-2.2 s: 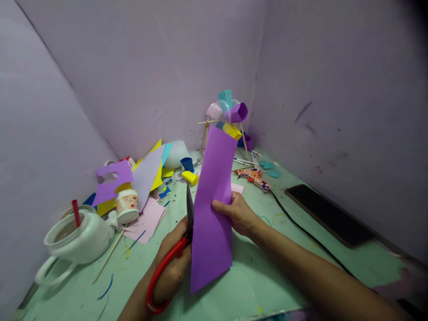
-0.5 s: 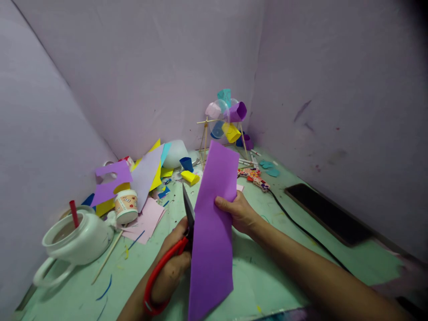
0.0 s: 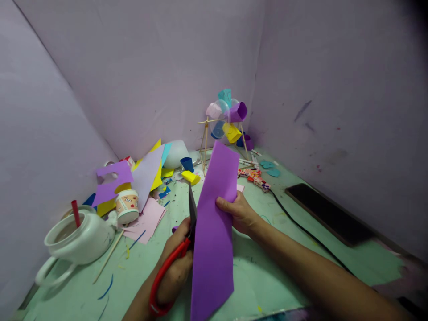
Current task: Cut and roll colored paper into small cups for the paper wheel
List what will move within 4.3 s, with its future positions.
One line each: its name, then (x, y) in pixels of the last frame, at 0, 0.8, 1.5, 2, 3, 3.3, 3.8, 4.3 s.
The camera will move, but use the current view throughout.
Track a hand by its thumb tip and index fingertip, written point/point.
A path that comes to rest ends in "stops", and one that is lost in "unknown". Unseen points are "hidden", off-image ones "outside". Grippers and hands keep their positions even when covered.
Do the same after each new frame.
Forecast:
long purple paper strip: (214, 225) (214, 224) (214, 223) (219, 227) (215, 235) (214, 235) (215, 242) (214, 240)
left hand: (209, 242)/(208, 211) (205, 235)/(210, 218) (204, 237)/(209, 217) (210, 244)/(205, 202) (203, 235)/(201, 208) (206, 242)/(202, 203) (203, 235)/(199, 198) (201, 232)/(196, 199)
right hand: (215, 200)/(212, 193) (216, 200)/(212, 192) (218, 196)/(213, 188) (215, 197)/(214, 192) (210, 204)/(208, 194) (210, 204)/(208, 194) (208, 208)/(204, 196) (207, 207)/(205, 198)

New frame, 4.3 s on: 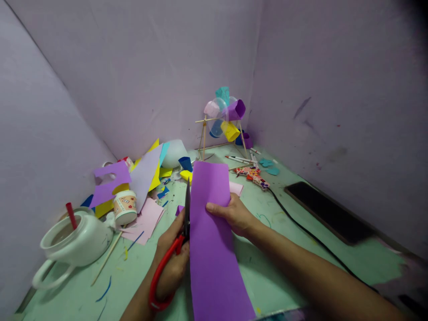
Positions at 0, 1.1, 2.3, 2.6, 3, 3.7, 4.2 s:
long purple paper strip: (212, 241) (212, 246) (211, 248) (209, 250) stops
left hand: (199, 233)/(194, 199) (199, 235)/(191, 197) (195, 230)/(188, 197) (193, 229)/(186, 199) (198, 235)/(186, 194) (193, 227)/(177, 194) (193, 228)/(180, 195)
right hand: (205, 207)/(203, 198) (206, 205)/(204, 203) (204, 210)/(202, 206) (204, 211)/(201, 206) (203, 212)/(201, 209) stops

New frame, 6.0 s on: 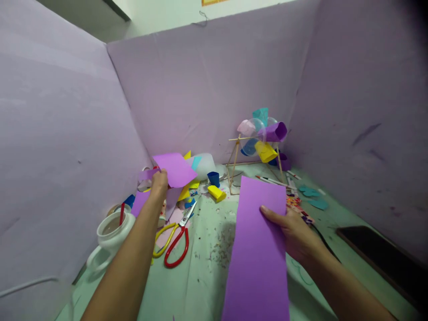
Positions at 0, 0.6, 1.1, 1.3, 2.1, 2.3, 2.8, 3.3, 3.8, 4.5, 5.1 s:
long purple paper strip: (259, 245) (235, 263) (225, 283) (232, 268) (239, 252) (240, 262) (233, 251) (232, 249) (231, 248) (230, 245) (229, 240)
short wide purple paper piece: (201, 215) (173, 178) stops
right hand: (259, 208)/(258, 206) (242, 256)/(238, 232) (287, 281)/(280, 279) (303, 312)/(275, 294) (286, 314)/(261, 294) outside/(266, 304) (262, 292)/(268, 307) (258, 300)/(249, 292) (260, 298)/(247, 289) (251, 287)/(246, 280) (249, 267)/(245, 271)

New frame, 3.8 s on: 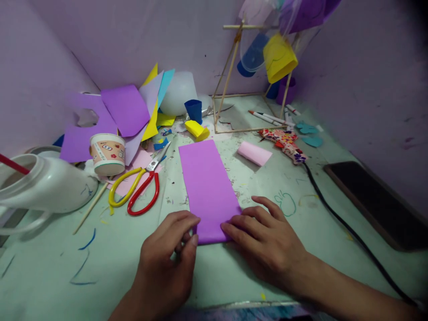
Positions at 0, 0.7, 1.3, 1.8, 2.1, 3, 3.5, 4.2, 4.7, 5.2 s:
long purple paper strip: (208, 192) (207, 188) (206, 183) (205, 183) (205, 183) (205, 181) (202, 180) (206, 174) (189, 167) (203, 167)
left hand: (192, 233)/(200, 223) (201, 228)/(201, 233) (183, 210)/(186, 215) (176, 244)/(190, 237) (177, 252)/(191, 237) (172, 247)/(191, 230) (181, 214)/(190, 200) (189, 205)/(187, 203) (185, 197)/(181, 189) (192, 208)/(185, 193)
right hand: (236, 235)/(222, 228) (228, 228)/(222, 221) (227, 208)/(221, 211) (223, 205)/(220, 203) (223, 204)/(220, 202) (220, 199)/(218, 195) (219, 196)/(219, 196) (220, 194)/(219, 196) (253, 165)/(233, 172) (250, 199)/(230, 184)

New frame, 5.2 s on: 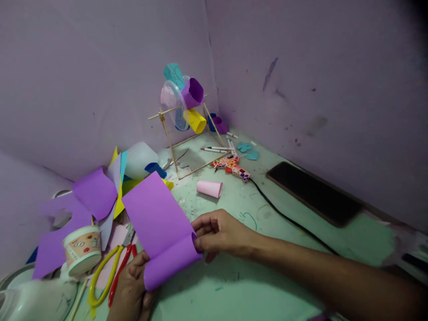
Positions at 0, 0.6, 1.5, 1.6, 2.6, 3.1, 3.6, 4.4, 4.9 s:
long purple paper strip: (163, 232) (165, 235) (168, 237) (168, 237) (183, 229) (183, 237) (180, 246) (200, 229) (182, 235)
left hand: (166, 275)/(158, 260) (165, 285)/(163, 267) (171, 282)/(167, 280) (171, 282)/(166, 281) (164, 291)/(163, 292) (162, 293)/(160, 290) (165, 302)/(165, 304) outside/(170, 280) (162, 304)/(173, 282)
right hand: (196, 251)/(183, 240) (192, 248)/(190, 244) (196, 240)/(205, 245) (196, 239)/(205, 245) (199, 244)/(206, 236) (205, 245)/(204, 236) (198, 255)/(203, 250) (203, 246)/(210, 244) (204, 243)/(208, 244)

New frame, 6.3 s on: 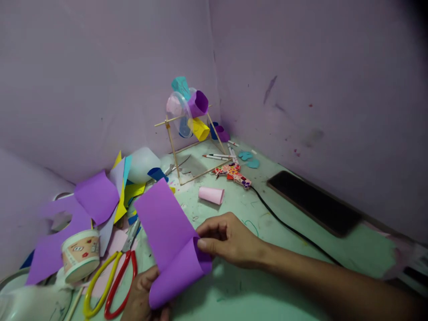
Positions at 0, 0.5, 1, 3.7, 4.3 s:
long purple paper strip: (173, 245) (181, 245) (183, 246) (177, 248) (171, 276)
right hand: (196, 244)/(192, 245) (203, 242)/(207, 249) (205, 241)/(211, 248) (203, 239)/(209, 249) (206, 244)/(197, 269)

